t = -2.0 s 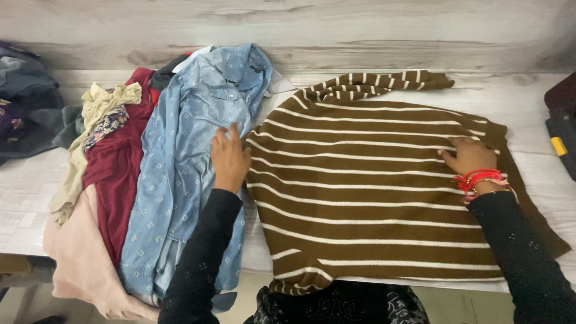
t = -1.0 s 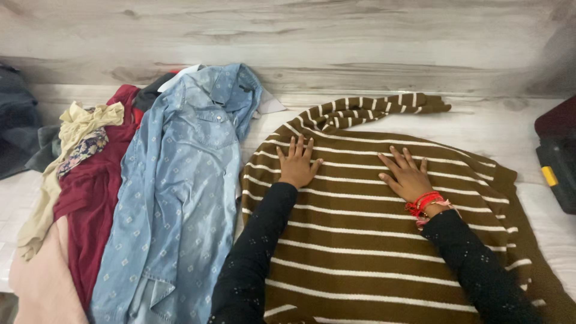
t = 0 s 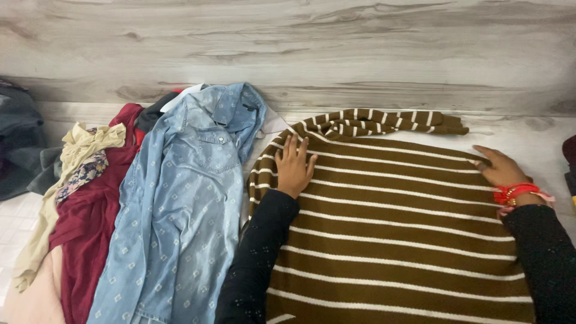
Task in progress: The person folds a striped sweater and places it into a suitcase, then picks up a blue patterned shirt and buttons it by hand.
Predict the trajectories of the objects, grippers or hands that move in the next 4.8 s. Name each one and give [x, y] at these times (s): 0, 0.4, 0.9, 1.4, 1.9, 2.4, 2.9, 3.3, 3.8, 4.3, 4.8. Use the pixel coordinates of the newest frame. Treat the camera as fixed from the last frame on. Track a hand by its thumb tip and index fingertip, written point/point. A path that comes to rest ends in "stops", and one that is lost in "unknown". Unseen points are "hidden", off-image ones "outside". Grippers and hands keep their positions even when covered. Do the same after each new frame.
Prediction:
brown sweater with white stripes: [392, 229] [388, 233] [389, 239] [397, 267] [400, 258] [383, 256] [393, 262] [405, 268] [401, 256] [402, 262] [398, 218]
left hand: [316, 157]/[307, 138] [291, 142]/[281, 143] [285, 141]/[277, 119] [274, 211]/[272, 180] [305, 183]/[290, 166] [300, 181]/[289, 168] [297, 186]/[284, 168] [282, 199]/[283, 189] [287, 186]/[282, 182] [317, 214]/[311, 193] [320, 184]/[318, 161]
right hand: [471, 161]/[471, 144] [467, 164]/[470, 156] [498, 182]/[498, 173] [496, 236]/[503, 223] [469, 216]/[475, 193] [419, 141]/[415, 114] [479, 83]/[480, 83] [549, 211]/[551, 218] [502, 196]/[504, 199] [465, 221]/[458, 203] [425, 202]/[430, 176]

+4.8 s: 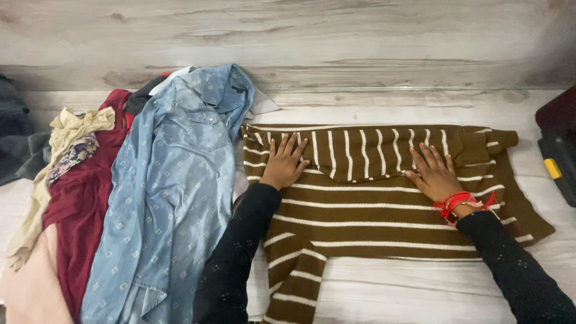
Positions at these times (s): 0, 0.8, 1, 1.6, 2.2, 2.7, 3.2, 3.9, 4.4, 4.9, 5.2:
brown sweater with white stripes: [383, 191] [382, 161] [381, 159] [374, 163] [373, 159] [382, 162] [377, 168] stops
left hand: [307, 162]/[304, 140] [260, 129]/[246, 116] [256, 129]/[256, 127] [237, 133]/[226, 124] [280, 158]/[271, 137] [282, 157]/[275, 137] [281, 206]/[285, 186] [273, 231]/[279, 221] [268, 195]/[274, 190] [276, 198]/[271, 194] [271, 200]/[264, 180]
right hand: [408, 175]/[412, 150] [402, 148]/[409, 126] [401, 146]/[408, 126] [401, 145]/[407, 125] [403, 145]/[408, 123] [475, 183]/[495, 162] [462, 225]/[471, 196] [509, 217]/[509, 220] [494, 217]/[491, 216] [495, 216]/[496, 218] [494, 214]/[496, 216]

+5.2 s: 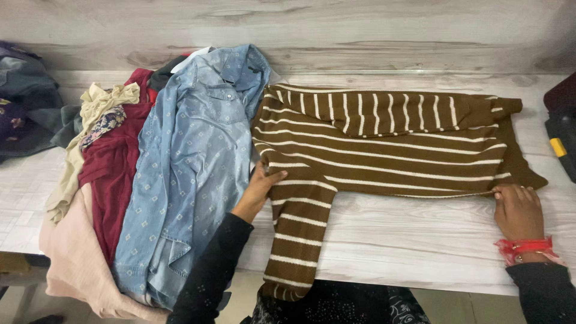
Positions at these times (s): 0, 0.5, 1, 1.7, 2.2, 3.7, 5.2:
brown sweater with white stripes: [385, 144] [389, 147] [393, 153] [390, 137] [389, 138] [387, 142] [385, 137]
left hand: [283, 171]/[276, 155] [265, 193]/[276, 175] [257, 184]/[272, 175] [274, 134]/[279, 118] [339, 173]/[338, 146] [321, 126]/[315, 125] [299, 170]/[292, 164]
right hand: [499, 193]/[501, 196] [495, 206]/[491, 192] [511, 206]/[497, 200] [471, 142]/[475, 132] [402, 182]/[401, 157] [397, 190]/[401, 179] [488, 96]/[486, 91]

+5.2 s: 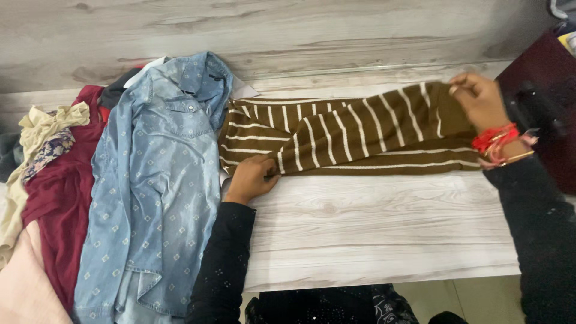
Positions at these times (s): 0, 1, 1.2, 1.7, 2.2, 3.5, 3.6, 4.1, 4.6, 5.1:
brown sweater with white stripes: [360, 137] [359, 148] [358, 150] [351, 145] [362, 141] [363, 164] [366, 168] [358, 168] [326, 153] [347, 151]
left hand: [277, 177]/[270, 171] [270, 166]/[260, 168] [271, 167]/[261, 169] [265, 166]/[257, 169] [313, 174]/[313, 157] [446, 298]/[444, 244] [440, 287]/[433, 257] [404, 226]/[396, 231] [335, 200]/[319, 173] [330, 196]/[327, 166]
right hand: [452, 91]/[449, 86] [331, 123]/[332, 122] [319, 133]/[336, 135] [315, 118]/[320, 117] [420, 162]/[414, 152] [472, 188]/[480, 192] [470, 200]/[470, 205] [470, 159]/[449, 164] [360, 156]/[352, 154] [381, 180]/[375, 170]

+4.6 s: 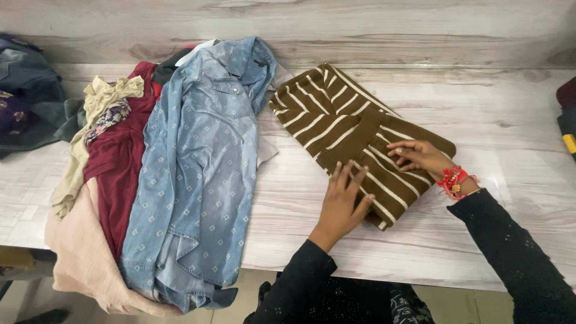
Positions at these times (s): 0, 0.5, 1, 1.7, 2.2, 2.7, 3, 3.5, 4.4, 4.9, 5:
brown sweater with white stripes: [362, 144] [385, 144] [379, 142] [385, 144] [386, 144] [383, 163] [385, 165] [394, 177] [390, 166] stops
left hand: [367, 192]/[353, 163] [362, 188]/[362, 157] [356, 174]/[333, 145] [355, 165]/[350, 132] [382, 179]/[374, 150] [367, 207]/[360, 174] [354, 255]/[360, 214] [355, 228]/[363, 209] [353, 164]/[326, 137] [339, 161]/[321, 143] [339, 161]/[321, 144]
right hand: [397, 150]/[389, 148] [418, 177]/[412, 166] [403, 156]/[426, 126] [429, 159]/[440, 133] [397, 169]/[399, 143] [410, 231]/[399, 189] [450, 252]/[421, 207] [491, 224]/[491, 206] [367, 182]/[368, 153] [345, 207]/[347, 164] [345, 210]/[341, 164]

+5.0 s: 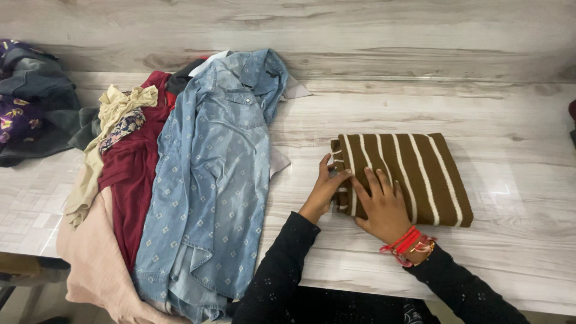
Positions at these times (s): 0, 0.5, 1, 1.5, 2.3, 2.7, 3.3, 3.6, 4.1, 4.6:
brown sweater with white stripes: [401, 178] [401, 182] [382, 166] [391, 180] [396, 201] [394, 199] [403, 196] [403, 198] [398, 198] [443, 217]
left hand: [348, 172]/[329, 155] [338, 162]/[331, 153] [360, 174]/[344, 152] [443, 178]/[439, 143] [360, 195]/[337, 166] [350, 186]/[344, 159] [368, 177]/[356, 149] [362, 186]/[340, 156] [363, 195]/[335, 163] [415, 200]/[391, 159]
right hand: [354, 221]/[351, 175] [356, 190]/[354, 176] [397, 161]/[397, 147] [463, 188]/[452, 177] [426, 187]/[440, 170] [416, 171]/[429, 164] [448, 169]/[455, 161] [449, 175]/[460, 166] [451, 198]/[462, 186] [495, 224]/[482, 221]

